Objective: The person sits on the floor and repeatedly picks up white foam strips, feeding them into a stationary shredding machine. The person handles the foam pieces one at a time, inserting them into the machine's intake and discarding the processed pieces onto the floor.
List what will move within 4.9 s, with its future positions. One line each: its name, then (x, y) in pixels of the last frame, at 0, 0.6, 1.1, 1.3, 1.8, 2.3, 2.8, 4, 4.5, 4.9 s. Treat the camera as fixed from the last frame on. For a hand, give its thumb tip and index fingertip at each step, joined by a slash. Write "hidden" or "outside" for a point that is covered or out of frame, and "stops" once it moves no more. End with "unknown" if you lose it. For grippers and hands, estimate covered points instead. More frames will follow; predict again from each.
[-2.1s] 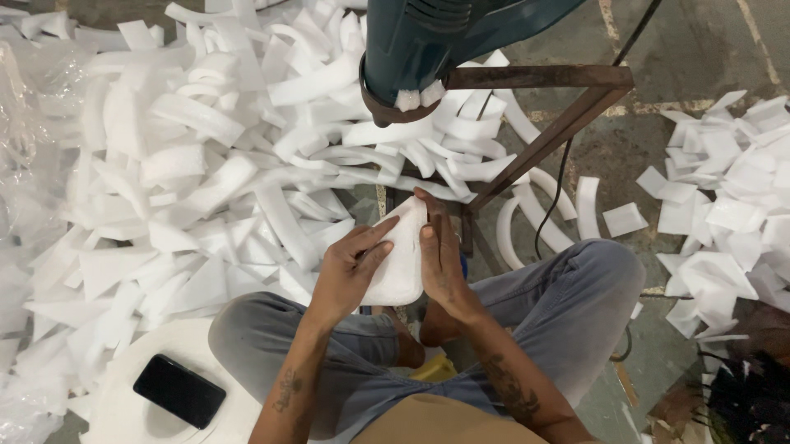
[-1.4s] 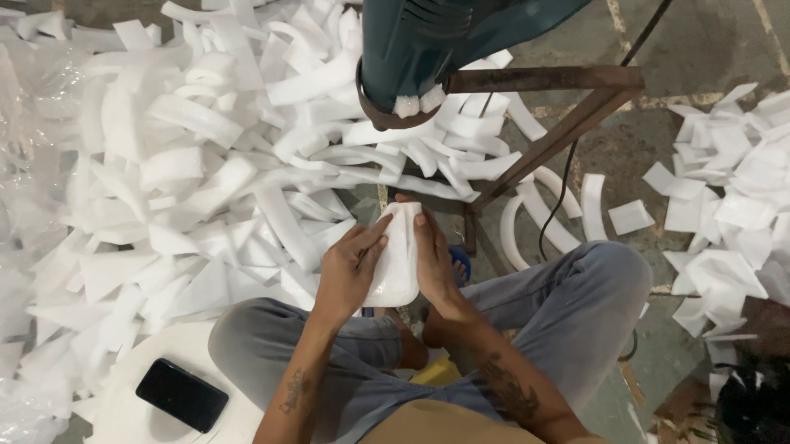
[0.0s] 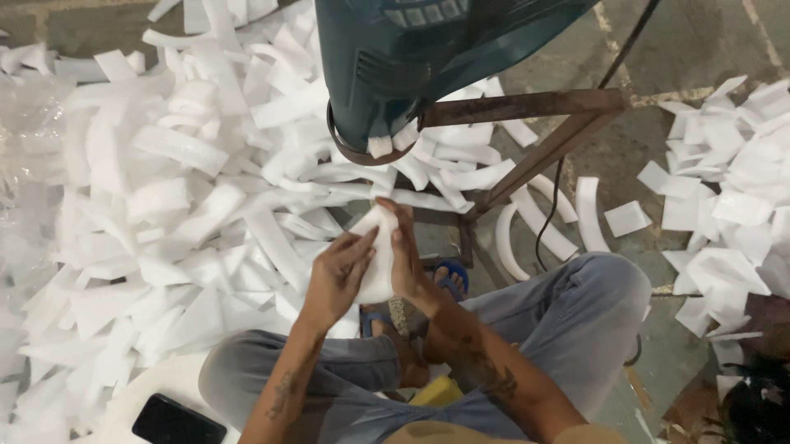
folded white foam corner piece: (375, 254) (371, 254) (371, 254) (397, 265) (402, 278) (396, 280) (378, 269) (380, 261) (362, 263) (340, 195)
left hand: (371, 253)/(377, 225) (352, 242)/(351, 231) (354, 254)/(359, 232) (381, 268)/(381, 228) (397, 295)/(388, 239) (392, 298)/(382, 246) (371, 280)/(359, 234) (379, 292)/(380, 254) (361, 276)/(321, 235) (275, 273)/(273, 259)
right hand: (399, 230)/(381, 201) (383, 274)/(386, 248) (411, 279)/(421, 228) (436, 238)/(429, 203) (428, 251)/(429, 204) (422, 254)/(413, 212) (399, 224)/(377, 214) (411, 250)/(398, 214) (391, 251)/(384, 228) (376, 240)/(361, 231)

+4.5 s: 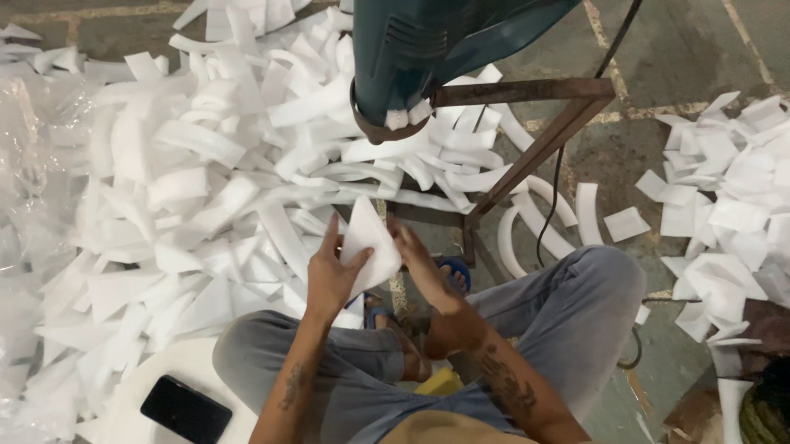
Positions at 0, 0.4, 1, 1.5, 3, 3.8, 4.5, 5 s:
folded white foam corner piece: (369, 247) (352, 185) hidden hidden hidden hidden hidden hidden
curved white foam strip: hidden hidden hidden (334, 278) (366, 318) (378, 284) (370, 219) (357, 257)
white foam triangle: hidden hidden hidden hidden (391, 283) (403, 252) (396, 196) (381, 235)
left hand: (369, 255)/(333, 215) (285, 252)/(284, 241) (276, 249)/(285, 239) (288, 241)/(298, 232) (358, 247)/(365, 228) (339, 211)/(377, 200) (316, 128)/(369, 132) (332, 204)/(352, 179)
right hand: (397, 238)/(392, 218) (383, 230)/(368, 221) (324, 271)/(319, 253) (340, 280)/(336, 262) (397, 286)/(394, 246) (397, 244)/(400, 210) (395, 176)/(395, 173) (376, 232)/(379, 193)

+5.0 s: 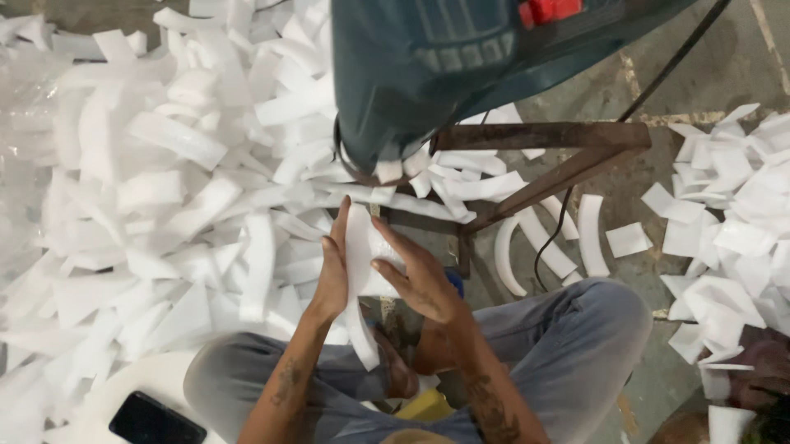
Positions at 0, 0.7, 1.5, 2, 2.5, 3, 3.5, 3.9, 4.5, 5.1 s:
curved white foam strip: (353, 290) (298, 269) (254, 291) (320, 297) (357, 309) (354, 309) (355, 319) (361, 319) (371, 308) (359, 236)
white foam triangle: (379, 264) (335, 261) (306, 283) (356, 313) (379, 354) (383, 345) (384, 354) (388, 353) (399, 340) (390, 248)
white foam triangle: hidden hidden hidden (422, 240) (375, 290) (390, 292) (392, 295) (391, 296) (403, 280) (391, 206)
left hand: (324, 235)/(346, 197) (265, 220)/(288, 214) (210, 256)/(243, 242) (314, 239)/(332, 233) (346, 253)/(360, 232) (357, 254)/(371, 232) (365, 259)/(378, 232) (369, 262)/(375, 229) (332, 246)/(377, 219) (305, 152)/(360, 129)
right hand: (373, 261)/(377, 216) (344, 286)/(333, 274) (316, 326)/(317, 319) (441, 236)/(441, 216) (375, 327)/(377, 294) (394, 293)/(404, 249) (394, 295)/(403, 248) (395, 292)/(403, 248) (392, 276)/(399, 227) (385, 191)/(389, 173)

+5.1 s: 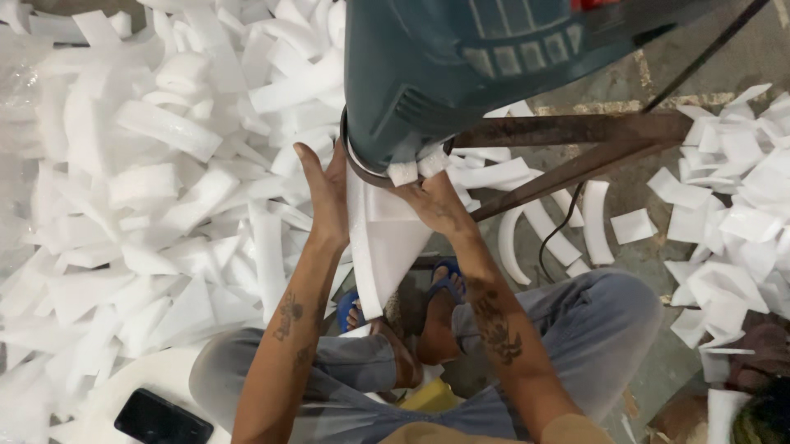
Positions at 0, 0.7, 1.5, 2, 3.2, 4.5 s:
curved white foam strip: (360, 237) (383, 319) (360, 222) (441, 304) (427, 312) (392, 232)
white foam triangle: (394, 248) (404, 351) (372, 202) (409, 321) (395, 321) (356, 242)
white foam triangle: (393, 201) (405, 287) (404, 246) (425, 262) (411, 279) (372, 196)
left hand: (299, 150)/(358, 121) (375, 300)/(370, 231) (388, 262)/(390, 252) (392, 291)/(400, 280) (401, 293)/(402, 257) (359, 195)/(352, 160)
right hand: (386, 185)/(389, 165) (395, 301)/(403, 243) (414, 273)/(410, 273) (466, 250)/(481, 205) (438, 258)/(430, 219) (393, 146)/(374, 141)

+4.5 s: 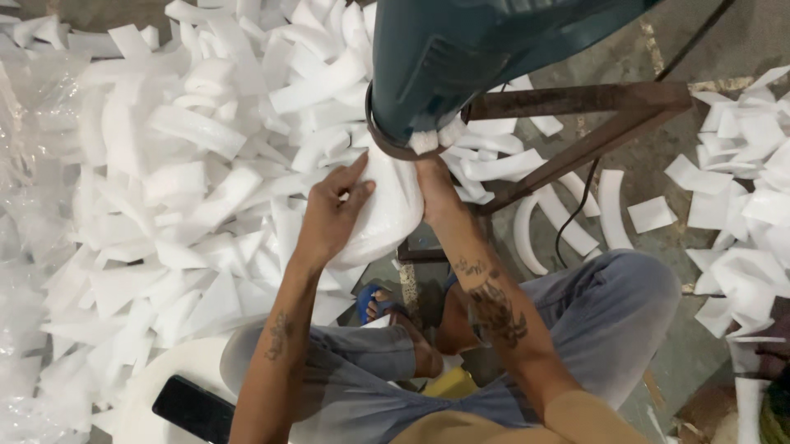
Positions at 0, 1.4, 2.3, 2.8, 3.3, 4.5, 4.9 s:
curved white foam strip: (405, 222) (427, 261) (440, 286) (436, 287) (425, 262) (420, 263) (399, 240)
white foam triangle: (370, 232) (416, 271) (417, 273) (414, 276) (400, 256) (409, 261) (383, 240)
white foam triangle: (385, 187) (416, 240) hidden hidden hidden hidden hidden
left hand: (373, 185)/(366, 152) (394, 282)/(405, 268) (408, 276)/(401, 235) (408, 277)/(399, 235) (391, 244)/(382, 209) (406, 260)/(405, 226) (332, 219)/(322, 205)
right hand: (405, 139)/(387, 137) (452, 223)/(417, 233) (444, 255)/(446, 206) (442, 240)/(431, 206) (427, 199)/(403, 186) (436, 230)/(432, 196) (418, 239)/(410, 230)

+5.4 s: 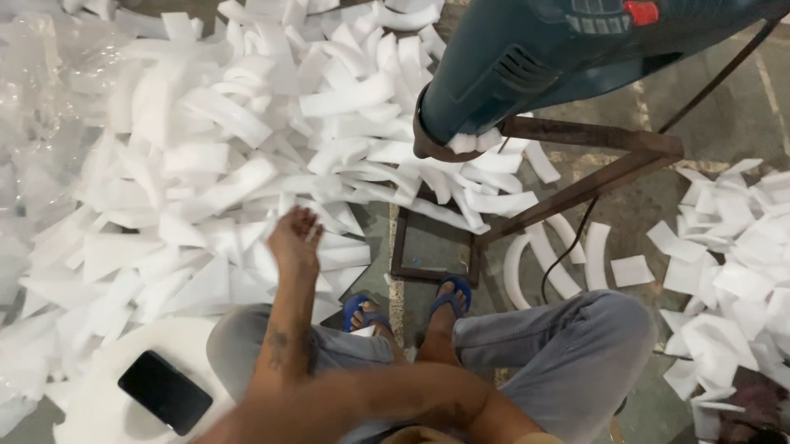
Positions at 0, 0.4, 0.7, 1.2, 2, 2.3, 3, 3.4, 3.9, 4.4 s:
long white foam strip: hidden hidden hidden (359, 236) (424, 297) (407, 288) (405, 292) (414, 279) (416, 230) (423, 322)
white foam triangle: hidden hidden hidden (393, 242) (450, 281) (461, 274) (438, 262) (438, 248) (433, 199) (445, 290)
left hand: (290, 211)/(299, 207) (268, 205)/(281, 194) (277, 211)/(291, 202) (327, 202)/(311, 199) (439, 260)/(414, 228) (406, 236)/(425, 229) (411, 234)/(427, 218) (390, 208)/(430, 204) (377, 141)/(425, 131) (429, 280)/(429, 228)
right hand: (299, 252)/(279, 252) (346, 246)/(350, 222) (339, 288)/(349, 250) (382, 281)/(396, 260) (443, 299)/(443, 276) (468, 283)/(478, 251) (445, 262)/(451, 226) (443, 243)/(449, 209) (442, 180)/(442, 192) (444, 289)/(453, 246)

